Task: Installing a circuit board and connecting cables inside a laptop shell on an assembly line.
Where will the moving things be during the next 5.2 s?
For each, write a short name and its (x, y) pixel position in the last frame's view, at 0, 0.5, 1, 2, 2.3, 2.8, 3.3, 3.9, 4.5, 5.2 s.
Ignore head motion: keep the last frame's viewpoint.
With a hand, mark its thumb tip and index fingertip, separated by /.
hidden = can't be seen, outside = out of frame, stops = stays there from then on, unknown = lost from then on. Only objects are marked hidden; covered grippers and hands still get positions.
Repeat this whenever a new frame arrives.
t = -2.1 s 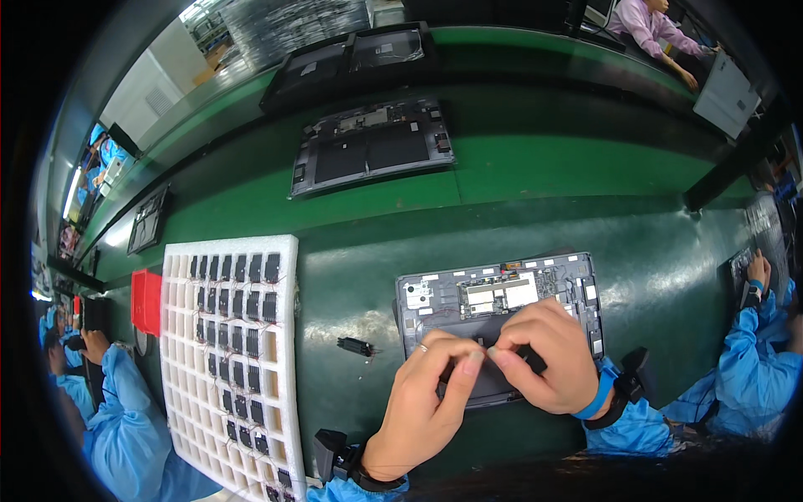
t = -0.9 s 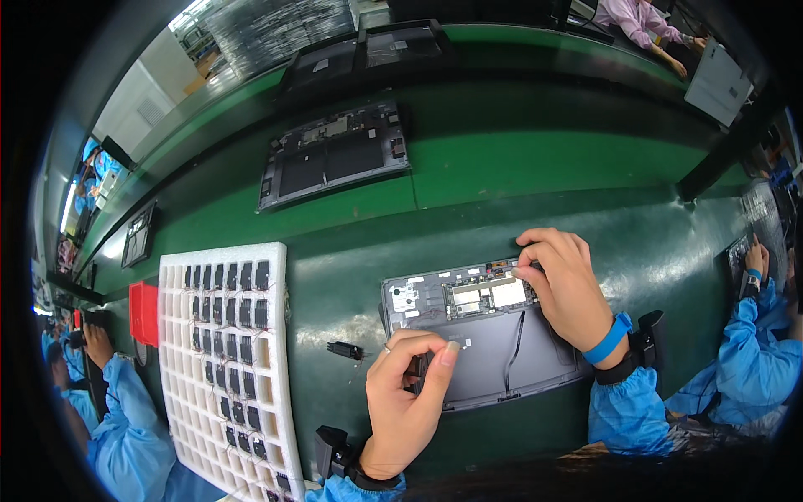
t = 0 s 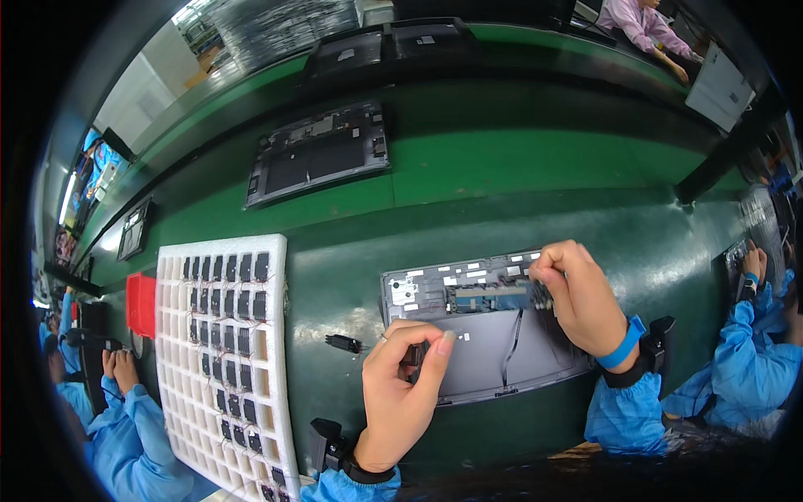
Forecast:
blue circuit board with metal shields: (497, 297) (506, 321) (505, 318) (506, 317) (506, 316) (511, 310) (508, 310) (511, 310) (506, 314) (531, 288)
small black wired speaker module: (412, 359) (414, 356) (422, 362) (425, 361) (426, 360) (427, 365) (429, 371) (432, 371) hidden hidden
left hand: (447, 341)/(439, 340) (439, 333)/(434, 329) (449, 339)/(444, 336) (450, 338)/(446, 335) (452, 335)/(445, 333) (456, 336)/(455, 326) (453, 336)/(457, 334) (460, 338)/(464, 337) (455, 340)/(461, 338) (486, 328)/(479, 315)
right hand: (534, 279)/(537, 267) (521, 324)/(509, 292) (523, 317)/(511, 284) (524, 318)/(511, 285) (523, 317)/(511, 283) (527, 313)/(519, 275) (524, 313)/(515, 282) (529, 307)/(522, 281) (524, 310)/(515, 288) (532, 295)/(554, 216)

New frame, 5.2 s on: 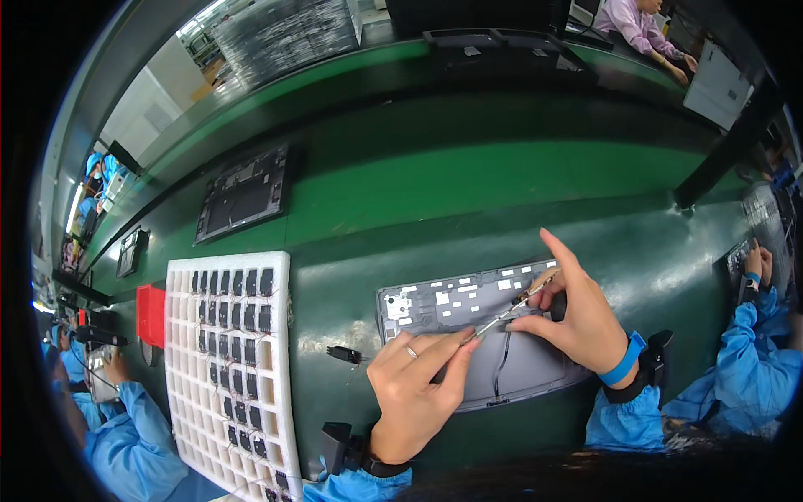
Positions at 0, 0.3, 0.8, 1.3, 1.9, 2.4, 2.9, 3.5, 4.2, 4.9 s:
blue circuit board with metal shields: (516, 304) (513, 298) (485, 295) (486, 295) (482, 299) (483, 305) (487, 303) (484, 304) (482, 313) (482, 323)
left hand: (472, 342)/(465, 330) (459, 326)/(457, 317) (437, 312)/(433, 275) (451, 313)/(440, 285) (446, 318)/(438, 288) (447, 324)/(438, 294) (437, 335)/(463, 305) (471, 353)/(502, 311) (478, 364)/(499, 321) (481, 370)/(502, 329)
right hand: (519, 310)/(538, 232) (547, 295)/(544, 249) (527, 300)/(525, 269) (534, 296)/(531, 264) (531, 298)/(530, 273) (532, 301)/(532, 277) (528, 308)/(528, 278) (523, 294)/(528, 281) (520, 298)/(536, 264) (538, 331)/(546, 299)

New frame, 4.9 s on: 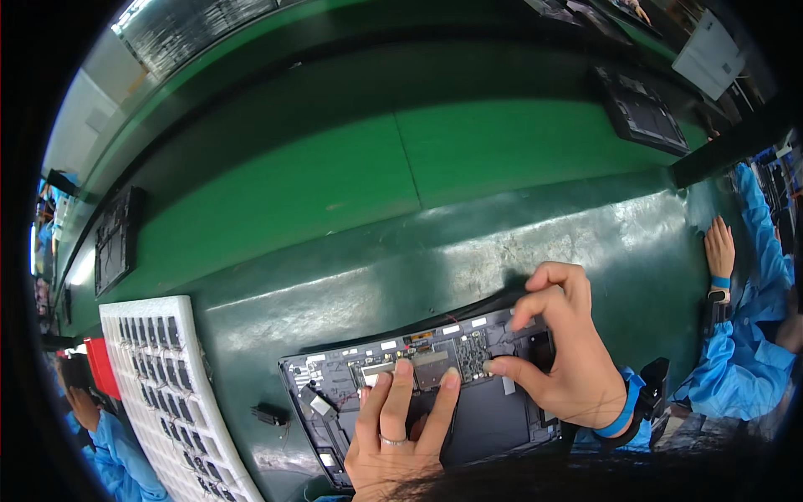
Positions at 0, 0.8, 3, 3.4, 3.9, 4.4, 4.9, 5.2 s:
gray laptop shell: hidden hidden (572, 89) (474, 309) (435, 394) stops
small black wired speaker module: hidden hidden hidden hidden hidden (315, 453) (313, 455) (315, 430)
left hand: (430, 422)/(451, 374) (462, 417)/(455, 376) (268, 352)/(244, 339) (215, 363)/(204, 343) (273, 448)/(295, 416) (336, 438)/(340, 405) (335, 436)/(332, 423) (340, 409)/(340, 398)
right hand: (500, 371)/(509, 336) (483, 354)/(505, 295) (629, 103)/(618, 99) (545, 325)/(544, 288) (382, 457)/(372, 418) (345, 446)/(343, 428) (365, 446)/(356, 426) (429, 396)/(425, 357)

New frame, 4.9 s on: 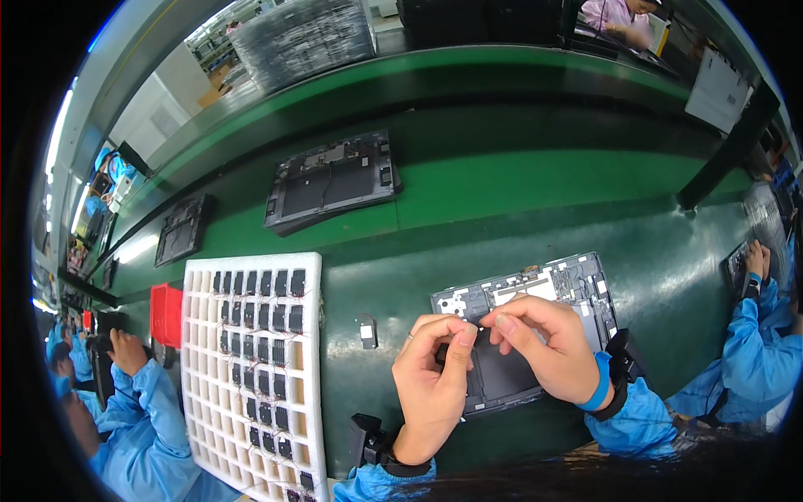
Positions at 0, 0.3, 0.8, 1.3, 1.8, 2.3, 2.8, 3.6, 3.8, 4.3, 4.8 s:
blue circuit board with metal shields: (527, 292) (527, 292) (523, 297) (521, 299) (533, 307) stops
small black wired speaker module: (444, 355) (441, 345) (438, 326) (443, 339) (460, 347) (463, 351) stops
left hand: (471, 331)/(467, 325) (470, 320)/(466, 320) (466, 300)/(458, 302) (470, 316)/(463, 315) (489, 322)/(484, 325) (492, 326)/(484, 330) (493, 330)/(481, 329) (489, 326)/(480, 328) (491, 326)/(481, 328) (484, 325)/(474, 328) (487, 327)/(481, 326)
right hand: (498, 327)/(486, 323) (535, 300)/(531, 281) (534, 285)/(533, 267) (537, 298)/(537, 282) (542, 301)/(536, 287) (541, 306)/(535, 293) stops

